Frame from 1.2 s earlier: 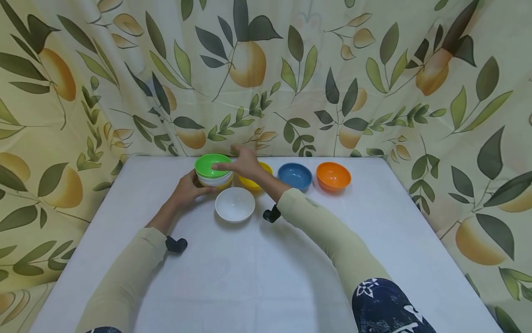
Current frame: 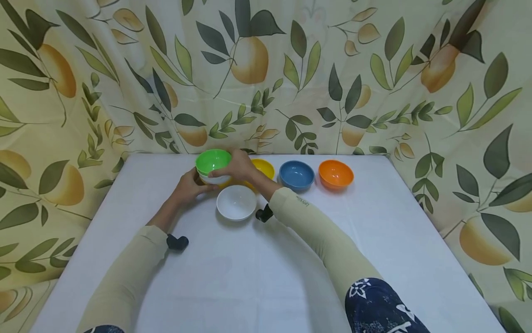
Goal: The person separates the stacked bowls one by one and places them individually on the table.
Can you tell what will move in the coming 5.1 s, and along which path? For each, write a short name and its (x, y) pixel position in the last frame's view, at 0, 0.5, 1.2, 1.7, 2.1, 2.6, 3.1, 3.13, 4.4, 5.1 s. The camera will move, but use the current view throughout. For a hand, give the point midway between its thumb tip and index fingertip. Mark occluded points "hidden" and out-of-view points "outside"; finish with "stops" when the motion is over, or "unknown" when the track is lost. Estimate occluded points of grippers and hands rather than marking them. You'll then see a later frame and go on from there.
green bowl: (214, 163) (214, 158) (228, 150) (246, 147) (261, 155) (273, 171) (278, 185) (278, 186) (280, 202) (279, 202)
right hand: (224, 163) (225, 159) (239, 151) (259, 148) (271, 156) (285, 171) (290, 185) (291, 185) (293, 201) (295, 200)

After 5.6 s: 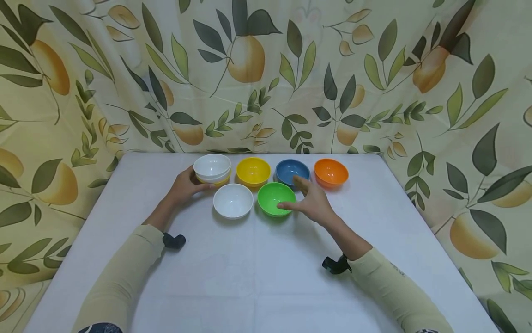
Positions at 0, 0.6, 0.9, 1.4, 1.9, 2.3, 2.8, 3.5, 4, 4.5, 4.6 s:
white bowl: (212, 166) (212, 166) (212, 166) (212, 166) (211, 167) (210, 167) (210, 163) (221, 154) (242, 163) (273, 171) (280, 173)
right hand: (295, 189) (255, 169) (240, 162) (228, 159) (224, 169) (222, 169) (219, 166) (232, 158) (252, 163) (284, 171) (290, 173)

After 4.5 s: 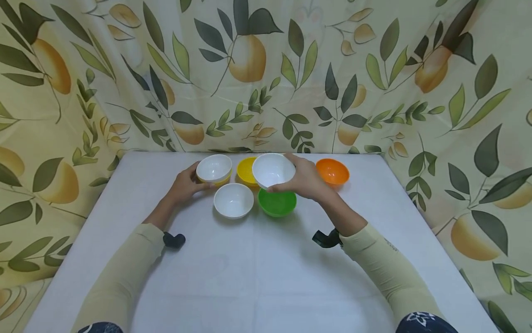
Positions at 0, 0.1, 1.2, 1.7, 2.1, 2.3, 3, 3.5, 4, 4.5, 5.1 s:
white bowl: (274, 171) (280, 173) (319, 201) (319, 200) (321, 201) (321, 200) (318, 198) (311, 199) stops
right hand: (285, 171) (291, 173) (329, 201) (331, 201) (332, 201) (332, 200) (331, 198) (324, 184) (292, 156) (251, 146) (226, 160)

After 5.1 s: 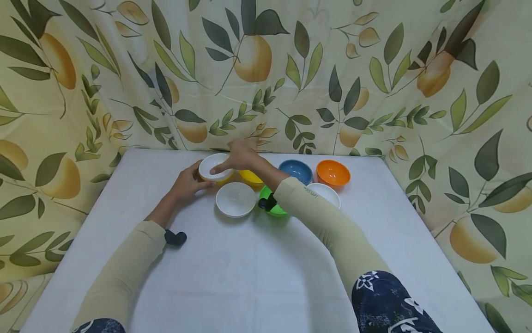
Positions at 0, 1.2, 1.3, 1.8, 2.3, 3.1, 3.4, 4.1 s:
white bowl: (216, 167) (217, 160) (221, 157) (251, 153) (292, 156) (355, 182) (361, 187) (361, 201)
right hand: (229, 159) (231, 162) (234, 159) (262, 158) (303, 160) (364, 185) (371, 192) (371, 206)

